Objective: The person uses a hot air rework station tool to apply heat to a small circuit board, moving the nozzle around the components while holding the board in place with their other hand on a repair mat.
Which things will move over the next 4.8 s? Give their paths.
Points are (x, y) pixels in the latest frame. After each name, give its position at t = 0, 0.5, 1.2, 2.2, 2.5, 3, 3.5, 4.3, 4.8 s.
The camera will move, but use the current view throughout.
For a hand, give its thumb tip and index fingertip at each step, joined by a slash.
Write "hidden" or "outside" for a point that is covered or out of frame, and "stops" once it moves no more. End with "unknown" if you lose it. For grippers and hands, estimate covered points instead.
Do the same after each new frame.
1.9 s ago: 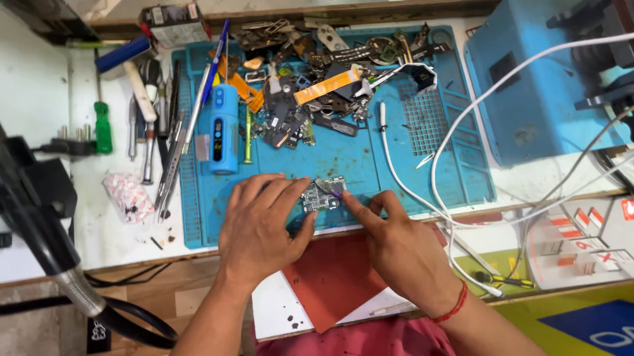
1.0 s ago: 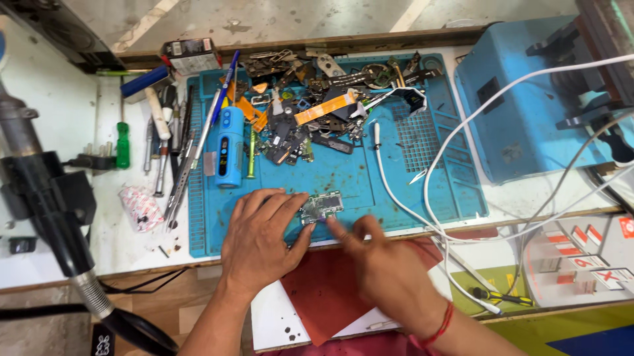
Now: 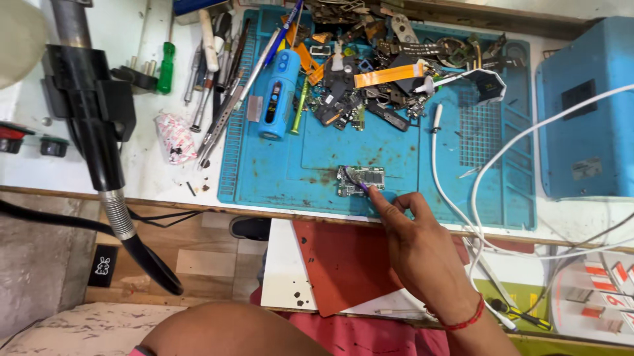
purple and teal toothbrush: (363, 185) (371, 186) hidden (375, 176) (381, 193) (379, 193) (387, 183) (379, 172) (386, 174)
left hand: outside/(532, 300) outside/(485, 304) (402, 236)/(400, 200) (351, 200)/(349, 160) (350, 199)/(341, 165) (352, 197)/(337, 165) (355, 196)/(341, 164) stops
right hand: (393, 225)/(371, 189) (395, 232)/(374, 185) (393, 251)/(375, 221) (393, 234)/(379, 191) (403, 238)/(391, 195) (407, 243)/(393, 195) (406, 233)/(394, 189) (404, 236)/(378, 184) (414, 232)/(390, 186)

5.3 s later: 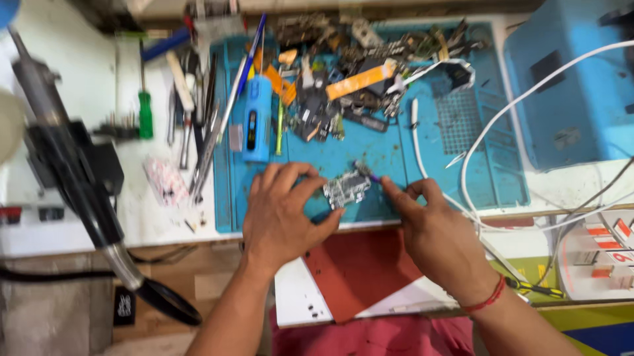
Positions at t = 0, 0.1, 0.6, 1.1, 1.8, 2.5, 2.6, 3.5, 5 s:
purple and teal toothbrush: (374, 178) (356, 204) (358, 206) (345, 209) (359, 209) (349, 206) (367, 184) (425, 141) (448, 153)
black hot air gun with hose: (76, 180) (76, 180) (76, 180) (76, 180) (76, 180) (76, 180) (76, 180) (76, 180) (253, 235)
left hand: (339, 216)/(324, 188) (339, 213)/(325, 184) (341, 212)/(325, 182) (340, 213)/(324, 183) (341, 217)/(324, 187) (339, 210)/(323, 181) (342, 213)/(326, 185) (136, 253)/(154, 235) (264, 218)/(278, 208)
right hand: (401, 232)/(377, 190) (394, 236)/(368, 197) (392, 231)/(373, 196) (383, 235)/(360, 200) (400, 244)/(374, 205) (389, 235)/(363, 201) (397, 232)/(372, 199) (417, 183)/(431, 154) (371, 222)/(369, 156)

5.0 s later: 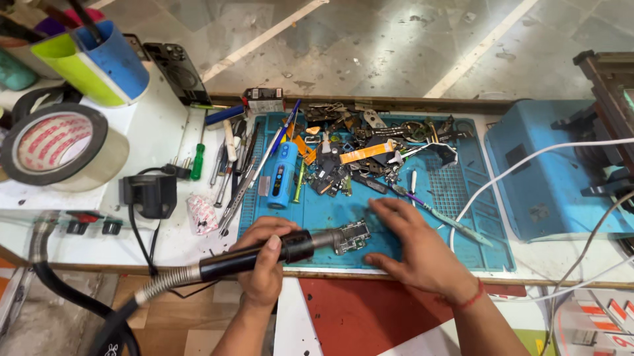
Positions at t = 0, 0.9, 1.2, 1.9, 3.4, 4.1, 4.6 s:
black hot air gun with hose: (266, 255) (267, 231) (291, 238) (278, 242) stops
left hand: (276, 243)/(289, 238) (279, 220)/(290, 217) (309, 232)/(311, 221) (295, 232)/(302, 222) (297, 233)/(305, 227) (302, 232)/(307, 224) (303, 234)/(308, 224)
right hand: (368, 264)/(369, 205) (365, 251)/(362, 219) (366, 251)/(363, 214) (370, 243)/(366, 220) (371, 247)/(364, 223) (371, 242)/(362, 219) (371, 241)/(362, 219)

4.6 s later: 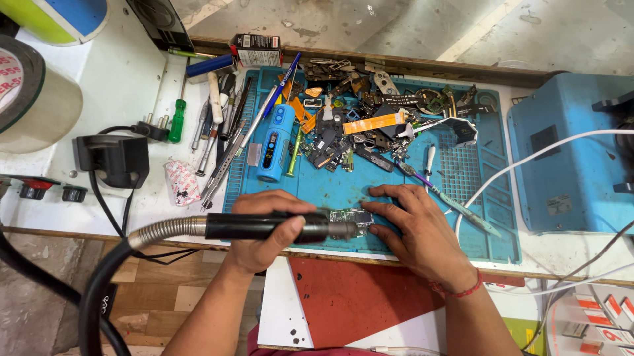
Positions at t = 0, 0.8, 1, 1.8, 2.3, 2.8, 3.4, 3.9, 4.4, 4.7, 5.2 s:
left hand: (300, 220)/(305, 208) (304, 212)/(305, 198) (306, 221)/(310, 207) (299, 220)/(304, 206) (302, 222)/(307, 208) (301, 224)/(306, 211) (304, 219)/(306, 205) (298, 219)/(303, 204) (303, 222)/(306, 206) (304, 225)/(307, 207) (285, 217)/(294, 201)

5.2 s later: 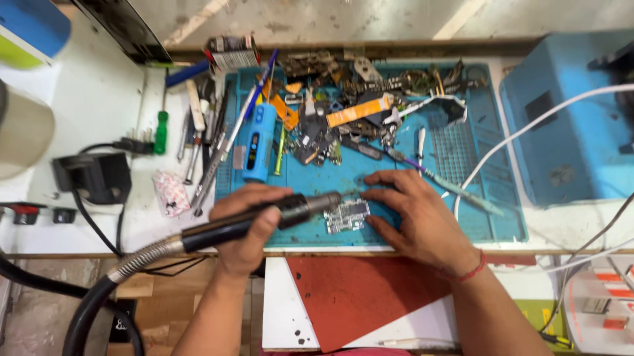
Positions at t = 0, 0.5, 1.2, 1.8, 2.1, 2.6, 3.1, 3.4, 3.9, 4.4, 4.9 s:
black hot air gun with hose: (256, 221) (261, 228) (260, 230) (248, 223) (240, 226) (247, 222) (243, 220) (246, 220) (248, 224) (257, 231) (253, 231)

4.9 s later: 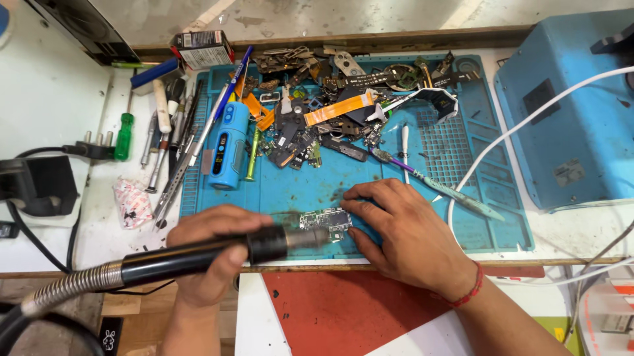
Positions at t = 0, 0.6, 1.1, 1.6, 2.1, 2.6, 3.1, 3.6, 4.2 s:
black hot air gun with hose: (218, 254) (219, 248) (219, 256) (221, 246) (222, 241) (223, 239) (223, 244) stops
left hand: (242, 242)/(253, 214) (244, 247)/(258, 222) (242, 245)/(256, 223) (244, 237)/(254, 213) (249, 236)/(256, 212) (255, 241)/(261, 218) (254, 239)/(261, 215) (260, 238)/(264, 213) (253, 239)/(262, 218)

